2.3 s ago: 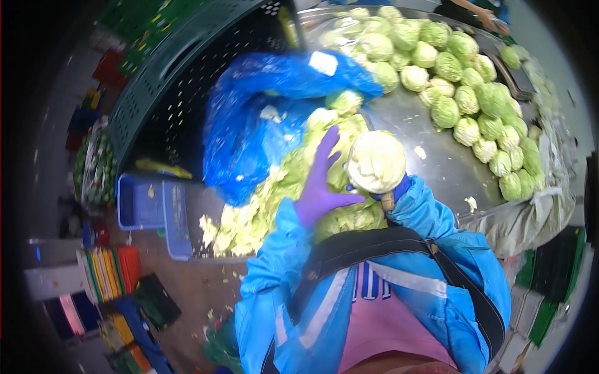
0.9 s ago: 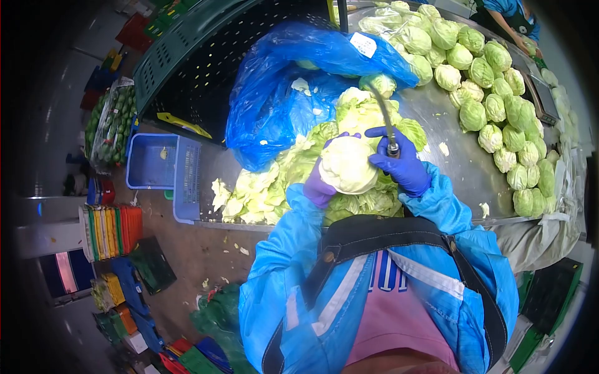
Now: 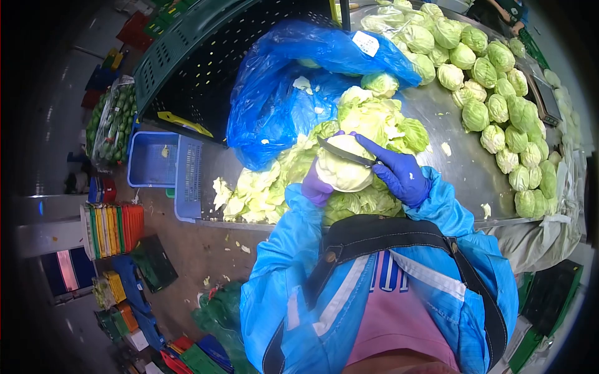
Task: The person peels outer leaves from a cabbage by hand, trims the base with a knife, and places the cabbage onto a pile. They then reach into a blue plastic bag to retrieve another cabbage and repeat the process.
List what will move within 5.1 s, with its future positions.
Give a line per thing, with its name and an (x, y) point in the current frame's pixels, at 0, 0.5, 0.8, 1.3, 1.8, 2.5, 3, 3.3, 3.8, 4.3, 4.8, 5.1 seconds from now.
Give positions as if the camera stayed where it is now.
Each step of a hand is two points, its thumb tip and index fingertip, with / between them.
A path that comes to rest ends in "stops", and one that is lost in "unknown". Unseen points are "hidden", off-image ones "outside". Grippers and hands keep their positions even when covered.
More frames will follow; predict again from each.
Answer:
curved knife with wooden handle: (354, 157) (405, 118) (438, 127) (488, 140) (473, 81) (379, 76) (385, 65) (389, 58) (397, 44) (411, 71) (407, 88) (406, 106)
pale cabbage head: (343, 164) (344, 166) (372, 135) (479, 117) (474, 84) stops
green cabbage head: hidden hidden hidden hidden hidden hidden (346, 56) (355, 59) (350, 65) (353, 71) (340, 73) (353, 112)
left hand: (347, 164)/(348, 142) (327, 152)/(345, 135) (348, 142)/(360, 122) (395, 150)/(407, 126) unknown
right hand: (374, 168)/(365, 137) (404, 132)/(396, 119) (406, 151)/(412, 114) (486, 124)/(475, 121) (469, 94)/(482, 78) (377, 90)/(375, 72) (376, 35)/(387, 13) (376, 37)/(385, 17) (386, 58)/(385, 52) (399, 88)/(394, 81) (389, 104)/(386, 88) (379, 128)/(379, 106)

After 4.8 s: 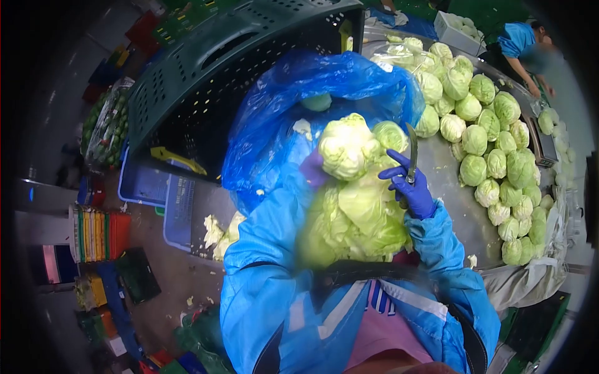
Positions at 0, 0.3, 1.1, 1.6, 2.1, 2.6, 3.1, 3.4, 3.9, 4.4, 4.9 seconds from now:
curved knife with wooden handle: (413, 159) (409, 183) (381, 187) (368, 214) (363, 199) (375, 183) (385, 192) (412, 188) (396, 210) (397, 202) (380, 199)
green cabbage head: (348, 148) (357, 201) (348, 217) (358, 212) (356, 208) (357, 218) (348, 222) (334, 209) (316, 221) (308, 225) (351, 213)
left hand: (328, 155)/(342, 132) (336, 212)/(339, 160) (356, 228)/(331, 181) (367, 228)/(341, 183) (371, 226)/(344, 184) (369, 231)/(339, 194) (365, 236)/(333, 198) (314, 211)/(316, 192) (331, 230)/(323, 203) (334, 229)/(321, 199) (355, 223)/(336, 185)
right hand: (392, 177)/(391, 156) (379, 206)/(382, 177) (386, 213)/(389, 194) (384, 228)/(385, 202) (376, 215)/(376, 191) (381, 200)/(379, 182) (374, 211)/(386, 176) (397, 213)/(393, 183) (378, 226)/(384, 191) (383, 215)/(386, 196) (374, 220)/(375, 192)

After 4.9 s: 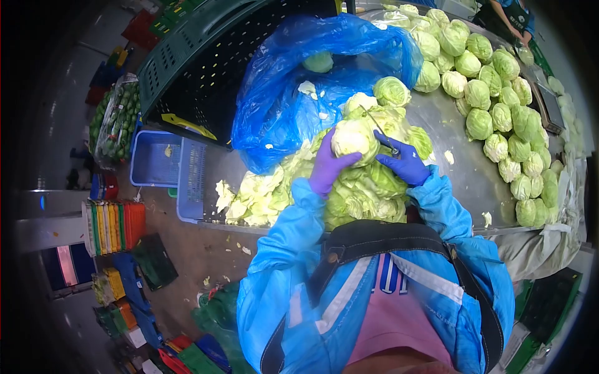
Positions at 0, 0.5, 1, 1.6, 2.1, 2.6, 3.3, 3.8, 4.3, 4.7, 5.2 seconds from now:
curved knife with wooden handle: (385, 136) (370, 151) (365, 137) (380, 134) (431, 115) (399, 130) (392, 130) (385, 126) (383, 131) (396, 131) (412, 117)
green cabbage head: (355, 142) (363, 150) (363, 154) (361, 156) (345, 157) (349, 160) (321, 135) (335, 132) (362, 165) (323, 132) (293, 153)
left hand: (361, 158)/(340, 127) (371, 172)/(343, 129) (374, 177)/(345, 137) (368, 177)/(340, 137) (324, 166)/(331, 140) (336, 171)/(338, 140) (288, 139)/(321, 121) (317, 145)/(328, 130) (351, 193)/(321, 117) (346, 161)/(302, 120) (277, 144)/(310, 125)
right hand: (380, 157)/(379, 130) (387, 163)/(385, 137) (379, 154)/(378, 136) (373, 155)/(382, 118) (415, 139)/(405, 116) (380, 163)/(375, 139) (384, 158)/(382, 149) (364, 157)/(368, 107) (385, 130)/(364, 137) (381, 156)/(370, 144) (391, 146)/(383, 124)

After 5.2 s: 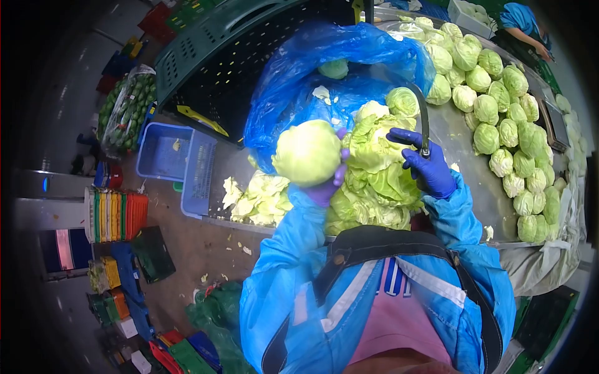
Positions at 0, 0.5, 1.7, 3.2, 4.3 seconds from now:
curved knife with wooden handle: (424, 126) (410, 157) (367, 153) (413, 146) (498, 123)
green cabbage head: (307, 153) (372, 148) (353, 153) (358, 154) (510, 107)
left hand: (291, 144)/(325, 128) (326, 144)/(350, 131) (334, 149)/(339, 137) (329, 146)/(348, 136) (336, 132)/(351, 117)
right hand: (402, 153)/(395, 132) (379, 181)/(389, 127) (379, 173)/(383, 140) (399, 161)/(402, 156) (507, 106)/(498, 112)

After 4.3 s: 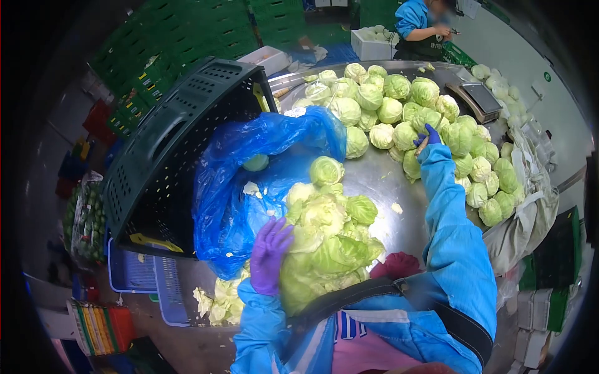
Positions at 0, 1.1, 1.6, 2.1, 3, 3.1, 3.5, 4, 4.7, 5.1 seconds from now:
curved knife with wooden handle: (420, 143) (403, 176) (402, 177) (397, 183) (346, 217) (356, 208) (337, 226) (314, 246) (305, 236) (309, 235)
leafy cabbage head: (256, 162) (255, 164) (257, 175) (260, 191) (294, 261) (285, 267) (297, 251) (305, 241) stops
left hand: (261, 243)/(273, 219) (268, 169)/(254, 153) (265, 171)/(259, 162) (266, 200)/(245, 180) (302, 294)/(270, 240) (285, 289)/(268, 242) (290, 285)/(266, 232) (320, 257)/(280, 224) (318, 256)/(284, 226) (319, 256)/(284, 232)
right hand: (424, 122)/(418, 131) (395, 182)/(388, 178) (394, 183)/(387, 180) (389, 188)/(380, 183) (328, 245)/(323, 223) (336, 231)/(330, 220) (327, 258)/(319, 233) (333, 252)/(324, 230) (325, 247)/(315, 226) (320, 244)/(312, 226)

